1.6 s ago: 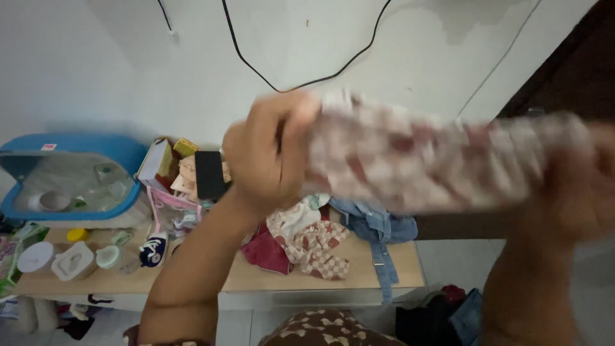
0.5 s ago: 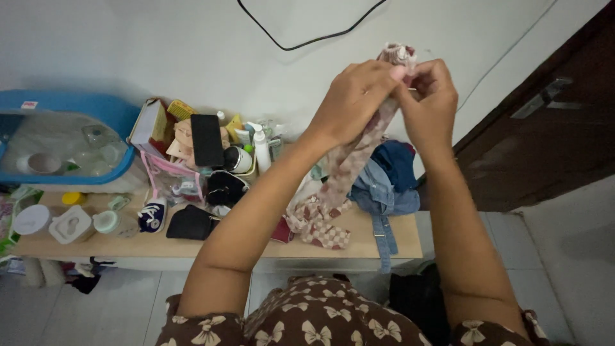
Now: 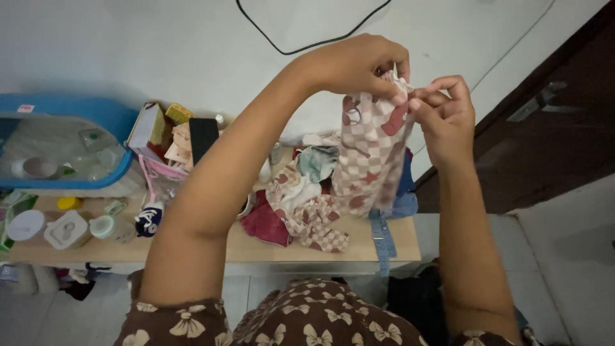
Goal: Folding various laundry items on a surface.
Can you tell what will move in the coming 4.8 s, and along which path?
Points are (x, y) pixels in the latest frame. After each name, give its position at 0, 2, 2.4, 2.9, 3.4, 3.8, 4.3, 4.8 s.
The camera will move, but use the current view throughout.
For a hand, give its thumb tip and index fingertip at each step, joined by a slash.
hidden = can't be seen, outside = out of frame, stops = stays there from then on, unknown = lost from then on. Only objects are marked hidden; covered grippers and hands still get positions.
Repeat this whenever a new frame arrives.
pink checkered baby pants: (373, 149) (324, 199) (326, 214) (340, 223) (345, 227) (364, 258) (365, 275) (367, 275)
left hand: (397, 104)/(401, 80) (276, 158)/(256, 151) (277, 180)/(279, 167) (290, 195)/(297, 181) (285, 203)/(293, 190) (295, 257)/(299, 245) (310, 295)/(313, 285) (315, 294)/(320, 284)
right hand: (413, 103)/(426, 90) (392, 262)/(389, 250) (411, 275)/(407, 263) (415, 275)/(411, 275) (423, 277)/(424, 281) (441, 287)/(444, 277) (435, 298)/(430, 288) (428, 287)/(430, 286)

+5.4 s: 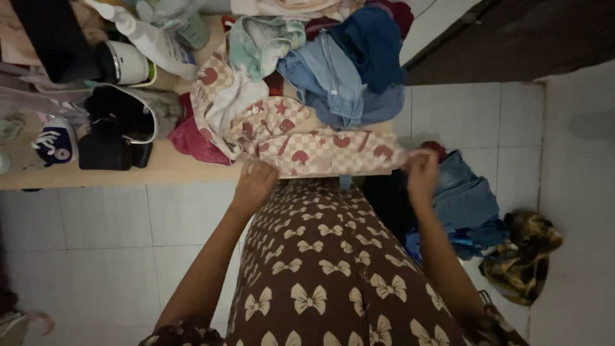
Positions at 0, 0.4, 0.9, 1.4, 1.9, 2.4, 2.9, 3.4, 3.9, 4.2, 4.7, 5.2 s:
pink checkered baby pants: (332, 154) (335, 156) (336, 156) (340, 157) (340, 158) (331, 160) (333, 155) (331, 161) (328, 166) stops
left hand: (270, 181)/(274, 173) (278, 167)/(279, 158) (283, 151)/(285, 139) (323, 137)/(322, 136) (313, 152)/(312, 139) (278, 160)/(277, 145) (323, 165)/(324, 152) (305, 169)/(293, 142) (323, 147)/(324, 137) (314, 177)/(318, 156) (290, 171)/(285, 146) (271, 165)/(275, 152)
right hand: (416, 151)/(421, 151) (399, 159)/(405, 149) (395, 148)/(402, 143) (363, 148)/(365, 141) (374, 162)/(382, 148) (391, 163)/(389, 156) (334, 161)/(330, 143) (360, 162)/(377, 140) (329, 147)/(327, 137) (333, 177)/(332, 158) (378, 167)/(384, 149) (389, 164)/(395, 164)

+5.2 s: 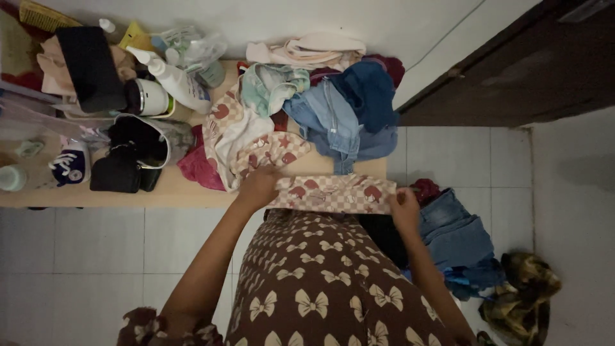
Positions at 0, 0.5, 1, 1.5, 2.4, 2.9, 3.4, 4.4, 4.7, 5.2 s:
pink checkered baby pants: (332, 194) (331, 129) (314, 101) stops
pink checkered baby shirt: (248, 140) (248, 140) (242, 136) (230, 122) (120, 191) (168, 205) (213, 135) (294, 136) stops
left hand: (275, 191)/(280, 179) (263, 120)/(264, 102) (262, 176)/(256, 163) (212, 113)/(217, 116) (120, 93)/(122, 71) (154, 74)/(210, 57) outside (261, 241)/(276, 232) (249, 210)/(249, 199) (252, 201)/(251, 204)
right hand: (389, 194)/(394, 194) (416, 140)/(420, 142) (387, 144)/(401, 133) (299, 157)/(303, 134) (336, 81)/(352, 46) (369, 112)/(392, 61) (420, 33)/(451, 4) (347, 202)/(358, 188) (346, 206)/(355, 193) (353, 207)/(362, 199)

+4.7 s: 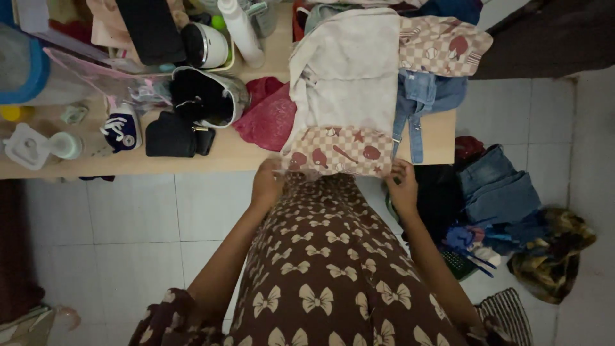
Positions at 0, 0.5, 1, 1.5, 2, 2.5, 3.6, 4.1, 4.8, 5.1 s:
pink checkered baby shirt: (342, 100) (340, 101) (338, 99) (336, 99) (338, 102) (333, 101) (332, 98) (331, 102) (326, 127) (327, 133)
left hand: (285, 176)/(284, 165) (285, 167)/(284, 171) (284, 158)/(281, 167) (289, 157)/(283, 166) (310, 174)/(314, 166) (310, 168)/(315, 150) (305, 173)/(299, 141) (278, 65)/(276, 72) (282, 148)/(286, 136) (289, 150)/(291, 137)
right hand: (385, 174)/(396, 160) (390, 175)/(399, 167) (385, 170)/(393, 164) (382, 163)/(391, 158) (377, 146)/(377, 142) (360, 160)/(363, 153) (376, 176)/(374, 152) (390, 42)/(393, 37) (383, 120)/(384, 120) (369, 134)/(374, 125)

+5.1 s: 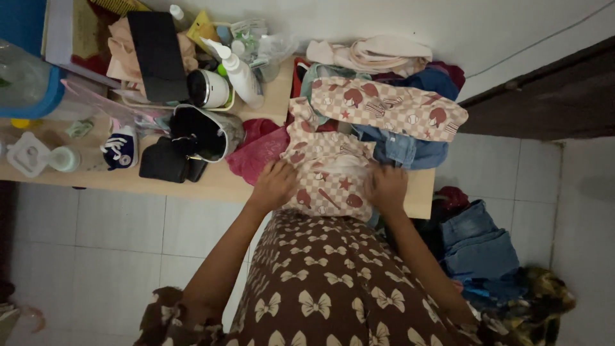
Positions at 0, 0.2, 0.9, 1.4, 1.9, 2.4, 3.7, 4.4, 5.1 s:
pink checkered baby shirt: (329, 171) (328, 173) (327, 171) (322, 168) (317, 167) (320, 166) (329, 151) (326, 157) (325, 167)
left hand: (292, 183)/(295, 171) (291, 179)/(296, 167) (285, 187)/(288, 179) (287, 152)/(289, 147) (268, 145)/(266, 144) (284, 142)/(276, 136) (275, 138)/(272, 131) (284, 212)/(282, 213) (286, 227)/(287, 224)
right hand: (367, 175)/(372, 168) (362, 176)/(370, 169) (370, 188)/(370, 178) (346, 172)/(348, 154) (357, 157)/(358, 145) (309, 98)/(311, 82) (368, 54)/(373, 51) (362, 211)/(363, 208) (375, 215)/(374, 209)

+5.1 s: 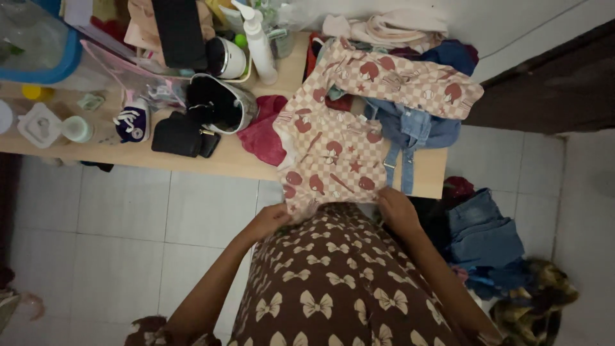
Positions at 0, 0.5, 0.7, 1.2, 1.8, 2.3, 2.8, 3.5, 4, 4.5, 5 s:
pink checkered baby shirt: (332, 156) (322, 141) (322, 137) (321, 141) (337, 161) stops
left hand: (290, 216)/(291, 213) (270, 131)/(277, 135) (285, 155)/(280, 148) (277, 155)/(276, 154) (293, 185)/(291, 178) (298, 171)/(297, 168) (310, 195)/(312, 182) (303, 206)/(305, 190) (307, 196)/(309, 186) (320, 175)/(319, 171) (321, 180)/(318, 160)
right hand: (380, 205)/(379, 200) (377, 165)/(378, 154) (366, 168)/(378, 150) (369, 168)/(382, 148) (385, 178)/(396, 162) (394, 170)/(398, 167) (330, 167)/(336, 157) (384, 198)/(379, 187) (385, 182)/(385, 176) (375, 174)/(378, 170) (369, 173)/(373, 157)

